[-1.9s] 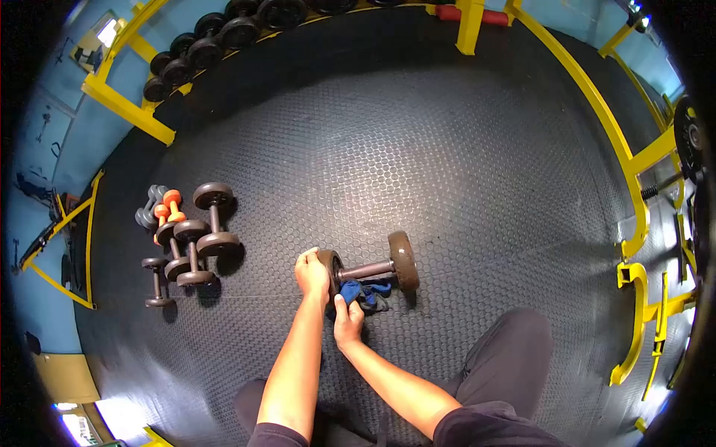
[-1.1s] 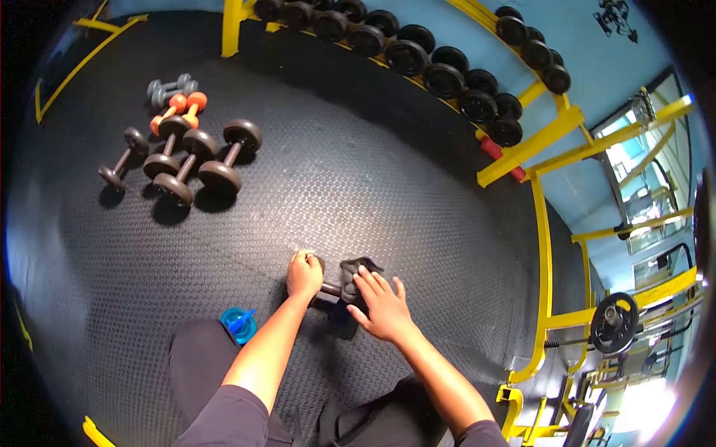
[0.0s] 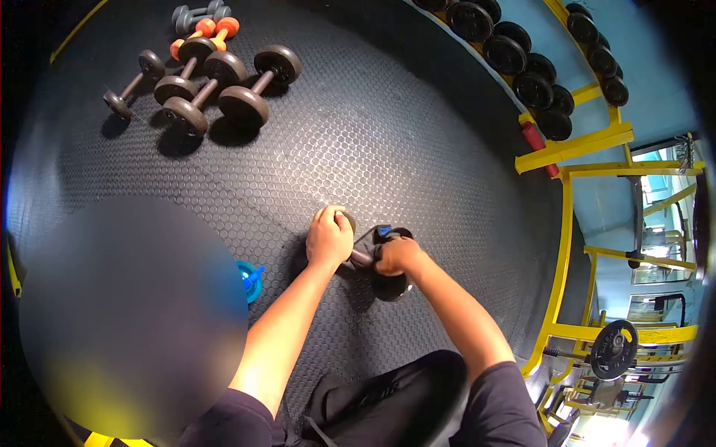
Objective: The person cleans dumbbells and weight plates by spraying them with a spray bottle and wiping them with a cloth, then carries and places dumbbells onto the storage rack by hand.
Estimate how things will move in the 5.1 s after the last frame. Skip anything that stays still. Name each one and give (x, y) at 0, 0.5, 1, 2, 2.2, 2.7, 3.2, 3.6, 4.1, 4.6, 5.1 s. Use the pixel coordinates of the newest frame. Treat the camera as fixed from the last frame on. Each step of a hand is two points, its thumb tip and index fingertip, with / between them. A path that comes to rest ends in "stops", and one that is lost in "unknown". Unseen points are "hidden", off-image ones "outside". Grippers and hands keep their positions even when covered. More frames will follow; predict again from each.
large dark brown plate dumbbell: (362, 258) (365, 253) (365, 255) (377, 254) (377, 257) (387, 266) (392, 265) (365, 258) (377, 334) hidden hidden
blue and grey cloth: (387, 241) (387, 258) (380, 262) (364, 245) (363, 249) (357, 259) (326, 307) (286, 241) (259, 168) hidden hidden
left hand: (340, 214)/(342, 209) (341, 209)/(342, 207) (342, 209)/(343, 208) (339, 208)/(341, 208) (340, 209)/(344, 209) (337, 206)/(333, 205) (343, 339)/(317, 267) (259, 274)/(277, 217) (240, 205)/(251, 149) unknown
right hand: (382, 265)/(386, 261) (366, 297)/(374, 285) (361, 305)/(365, 292) (374, 258)/(378, 258) (375, 256)/(378, 252) (363, 271)/(374, 249) (359, 284)/(364, 254) (345, 268)/(353, 262) (352, 342)/(349, 326) unknown

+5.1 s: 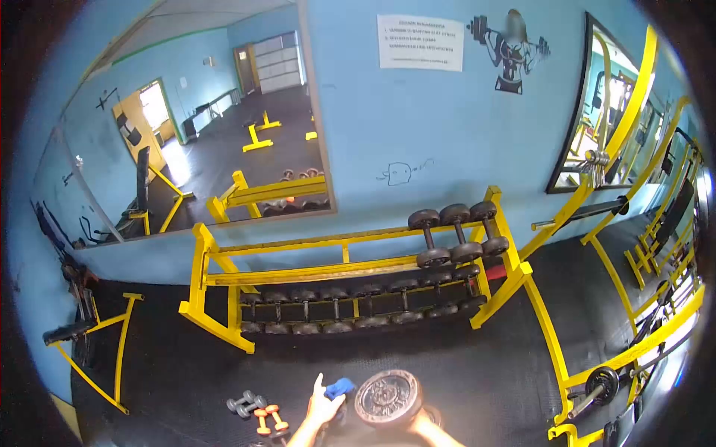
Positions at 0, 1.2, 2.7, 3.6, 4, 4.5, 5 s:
large dark brown plate dumbbell: (398, 409) (396, 250) (397, 243) (397, 243) (397, 243) (397, 243) hidden
blue and grey cloth: (337, 392) (340, 265) (322, 424) outside outside outside outside
left hand: (342, 399)/(318, 376) (344, 263)/(339, 262) (325, 423)/(315, 425) outside outside outside outside
right hand: (382, 402)/(379, 385) (391, 246)/(394, 244) (422, 381)/(423, 378) outside outside outside outside

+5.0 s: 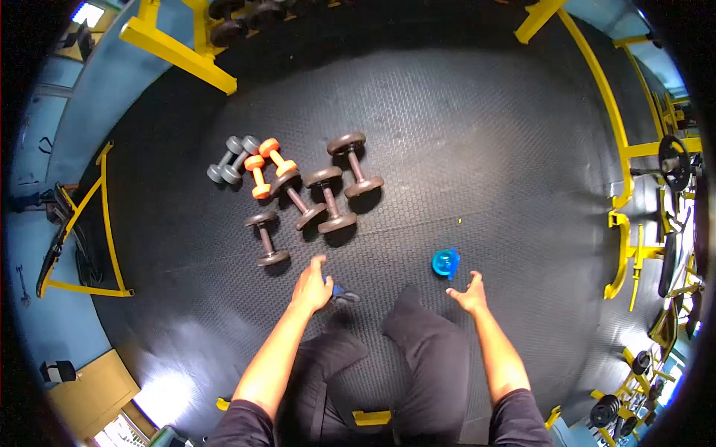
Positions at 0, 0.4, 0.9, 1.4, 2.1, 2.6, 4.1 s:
blue and grey cloth: (340, 294) (339, 238) (331, 269) (327, 305) (322, 267) (284, 248) (293, 263)
blue spray bottle: (445, 264) (439, 261) (443, 266) (442, 262) (424, 266) (370, 306) (382, 239)
medium dark brown plate dumbbell: (330, 201) (331, 201) (333, 229) (345, 275) (336, 263) stops
left hand: (330, 279)/(321, 257) (343, 232)/(331, 222) (342, 258)/(329, 248) (347, 295)/(341, 281) (326, 248)/(327, 237) (263, 239)/(271, 231) (281, 255)/(286, 248)
right hand: (449, 293)/(474, 273) (435, 265)/(450, 253) (444, 264)/(448, 262) (440, 261)/(447, 257) (422, 267)/(441, 250) (356, 299)/(353, 285) (386, 245)/(397, 226)

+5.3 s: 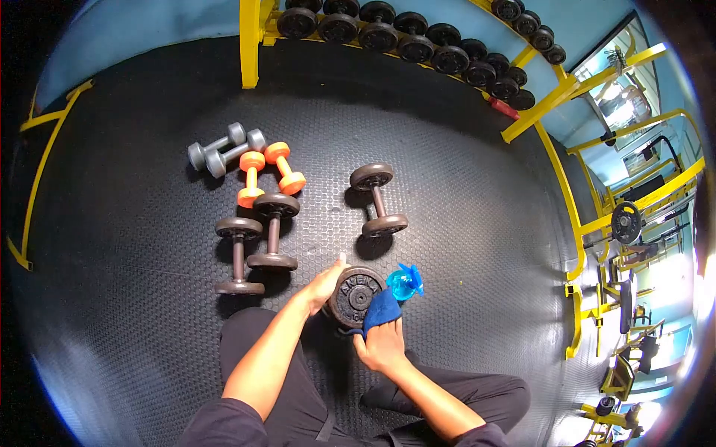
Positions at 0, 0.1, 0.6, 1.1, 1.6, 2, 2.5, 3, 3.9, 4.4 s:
blue and grey cloth: (380, 311) (383, 301) (369, 284) (381, 306) (349, 278) (355, 269) (365, 311) (366, 297) (414, 323) (404, 336)
medium dark brown plate dumbbell: (357, 299) (356, 297) (354, 296) (356, 297) (363, 300) (353, 298) (354, 295) (351, 296) (359, 263) (346, 239)
left hand: (345, 260)/(361, 275) (337, 254)/(362, 272) (337, 251)/(365, 271) (325, 249)/(342, 261) (264, 244)/(285, 245) (276, 244)/(293, 246) (284, 243)/(299, 246) (313, 254)/(317, 250) (359, 251)/(374, 228) (367, 252)/(352, 216)
right hand: (356, 335)/(377, 308) (355, 328)/(376, 298) (344, 315)/(355, 304) (367, 341)/(373, 323) (309, 320)/(324, 314) (353, 269)/(360, 273) (344, 333)/(351, 314) (363, 334)/(342, 315) (430, 331)/(422, 315) (420, 338)/(414, 330)

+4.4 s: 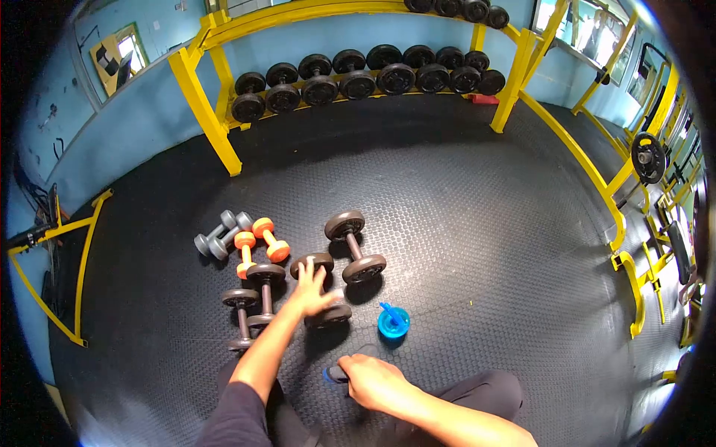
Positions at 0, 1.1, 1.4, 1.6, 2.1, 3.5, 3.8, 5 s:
blue and grey cloth: (337, 374) (400, 293) (451, 269) (475, 270) (463, 276) (414, 301) (322, 309) (291, 317)
blue spray bottle: (393, 322) (393, 322) (393, 322) (396, 322) (388, 366) (389, 342) (381, 345) (381, 345)
medium dark brown plate dumbbell: (320, 291) (313, 331) (311, 325) (311, 325) (311, 325) (311, 325) (311, 325) (295, 332)
left hand: (338, 298)/(320, 269) (305, 312)/(302, 307) (371, 360)/(367, 338) (408, 336)/(382, 308) (392, 359)/(373, 339) (394, 353)/(382, 328) (312, 349)/(305, 336) (255, 318)/(292, 312)
right hand: (354, 377)/(350, 369) (431, 260)/(416, 254) (496, 243)/(469, 230) (512, 250)/(486, 238) (502, 251)/(480, 242) (432, 298)/(429, 282) (327, 335)/(331, 297) (291, 359)/(272, 333)

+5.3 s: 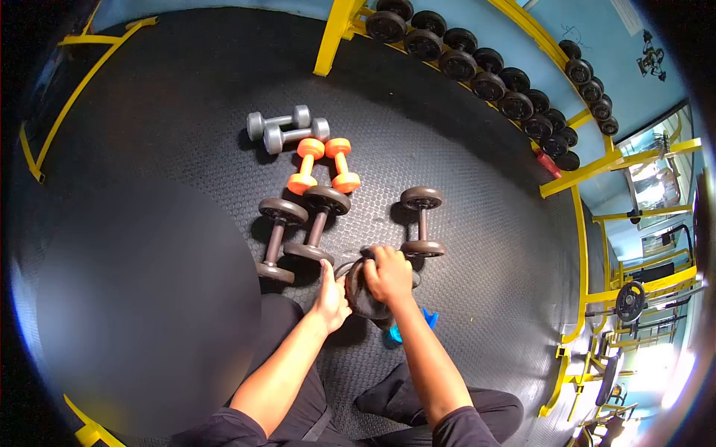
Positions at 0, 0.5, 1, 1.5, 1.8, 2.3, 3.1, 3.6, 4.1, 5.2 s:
blue and grey cloth: (371, 288) (381, 286) (370, 279) (469, 293) (537, 305) (519, 290) (438, 232) (363, 279) (344, 273) (308, 323)
medium dark brown plate dumbbell: (362, 289) (368, 286) (351, 290) (376, 284) (383, 270) (393, 285) (343, 306) (320, 312) (316, 314) (326, 306)
left hand: (322, 258)/(362, 271) (324, 260)/(362, 269) (284, 254)/(301, 253) (367, 316)/(391, 281) (375, 294)/(396, 264) (400, 308)/(426, 265) (339, 338)/(312, 316) (269, 312)/(280, 313) (275, 314)/(280, 313) (271, 312)/(290, 307)
right hand: (368, 265)/(374, 250) (386, 254)/(388, 255) (371, 333)/(366, 321) (515, 284)/(507, 280) (549, 290)/(553, 283) (531, 275)/(533, 272) (439, 221)/(432, 218) (361, 314)/(352, 285) (343, 312)/(339, 291) (295, 325)/(291, 317)

